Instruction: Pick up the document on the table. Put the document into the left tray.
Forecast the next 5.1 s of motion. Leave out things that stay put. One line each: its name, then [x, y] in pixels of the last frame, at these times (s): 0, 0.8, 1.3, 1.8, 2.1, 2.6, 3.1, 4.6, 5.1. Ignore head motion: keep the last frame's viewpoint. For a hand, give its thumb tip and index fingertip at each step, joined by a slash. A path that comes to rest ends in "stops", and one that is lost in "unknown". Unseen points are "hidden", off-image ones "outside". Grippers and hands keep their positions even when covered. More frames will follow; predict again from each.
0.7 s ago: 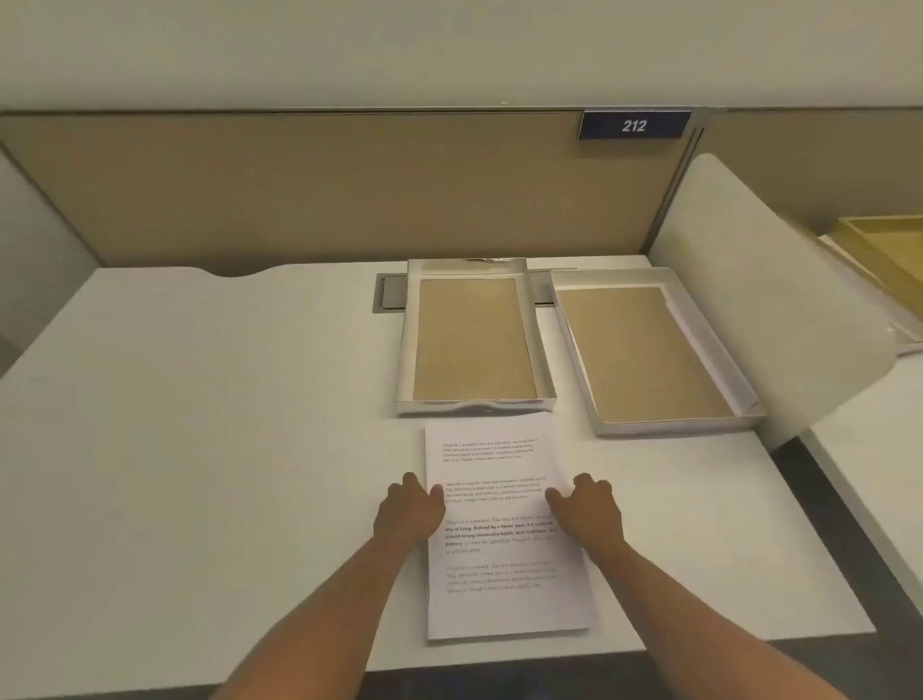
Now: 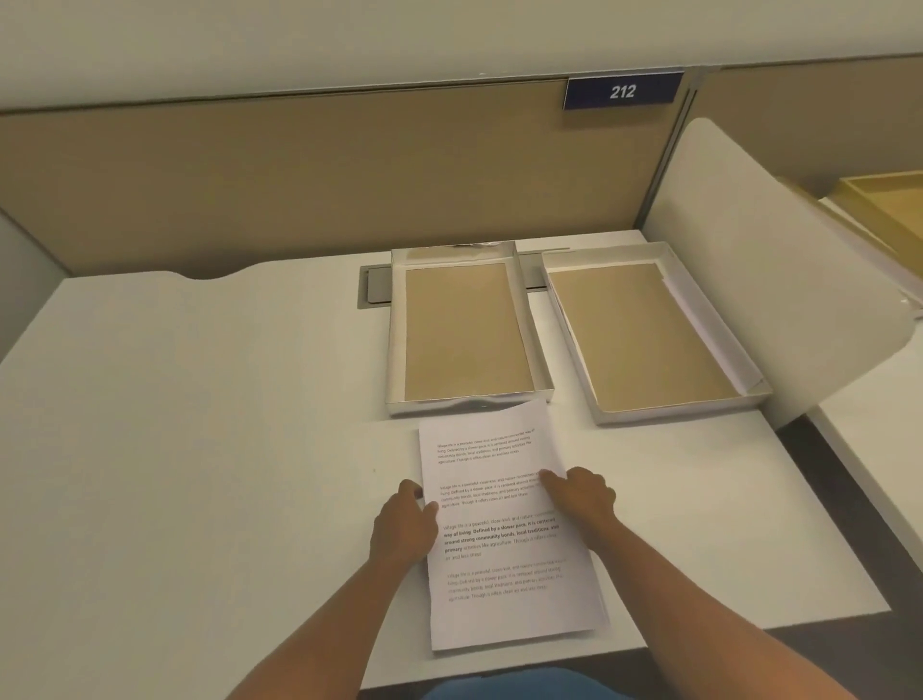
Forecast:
stack of printed white paper: [505, 520] [476, 480] [505, 415] [520, 431] [510, 377] [475, 301] [466, 308] [468, 311] [467, 304]
left hand: [433, 501]/[420, 493] [429, 447]/[445, 444] [461, 423]/[456, 416] [471, 466]/[474, 459] [471, 423]/[466, 412] [456, 339]/[444, 353] [447, 348]/[436, 362] [445, 410]/[417, 346] [449, 408]/[415, 345]
right hand: [544, 468]/[561, 485] [550, 443]/[543, 433] [554, 421]/[549, 401] [562, 468]/[558, 452] [552, 427]/[551, 411] [520, 333]/[518, 343] [508, 334]/[514, 347] [519, 394]/[524, 330] [521, 387]/[523, 330]

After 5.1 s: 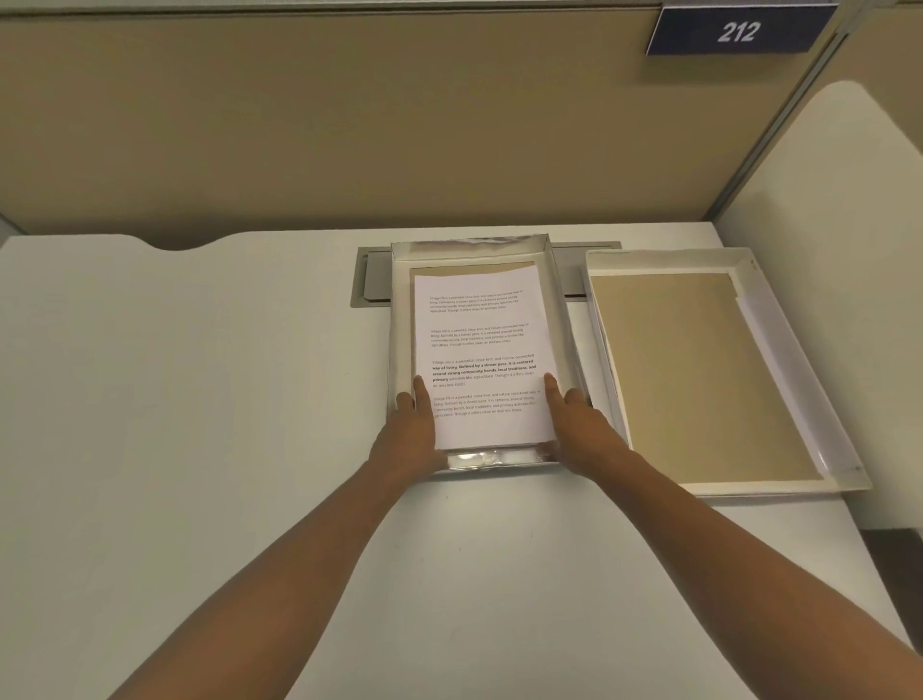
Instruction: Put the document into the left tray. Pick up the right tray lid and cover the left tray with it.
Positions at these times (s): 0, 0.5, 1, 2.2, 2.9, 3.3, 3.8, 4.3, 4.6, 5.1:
stack of printed white paper: [483, 355] [485, 347] [483, 338] [487, 387] [487, 387] [487, 387] [487, 387] [487, 387] hidden hidden
white cardboard tray lid with floral patches: [707, 372] [707, 372] [707, 372] [712, 373] [666, 309] [533, 178] [476, 319] [485, 323] [485, 339] [484, 351]
left hand: [450, 460]/[415, 375] [469, 404]/[413, 340] [434, 296]/[407, 263] [450, 334]/[432, 322] [480, 361]/[455, 313] [393, 321]/[461, 338] [355, 370]/[375, 392] [386, 371]/[387, 391] [391, 397]/[389, 418] [402, 452]/[383, 472]
right hand: [542, 445]/[553, 370] [530, 408]/[561, 366] [535, 277]/[549, 277] [597, 383]/[626, 375] [720, 291]/[723, 282] [758, 175]/[733, 190] [605, 353]/[591, 371] [593, 368]/[588, 372] [596, 401]/[590, 409] [599, 430]/[601, 431]

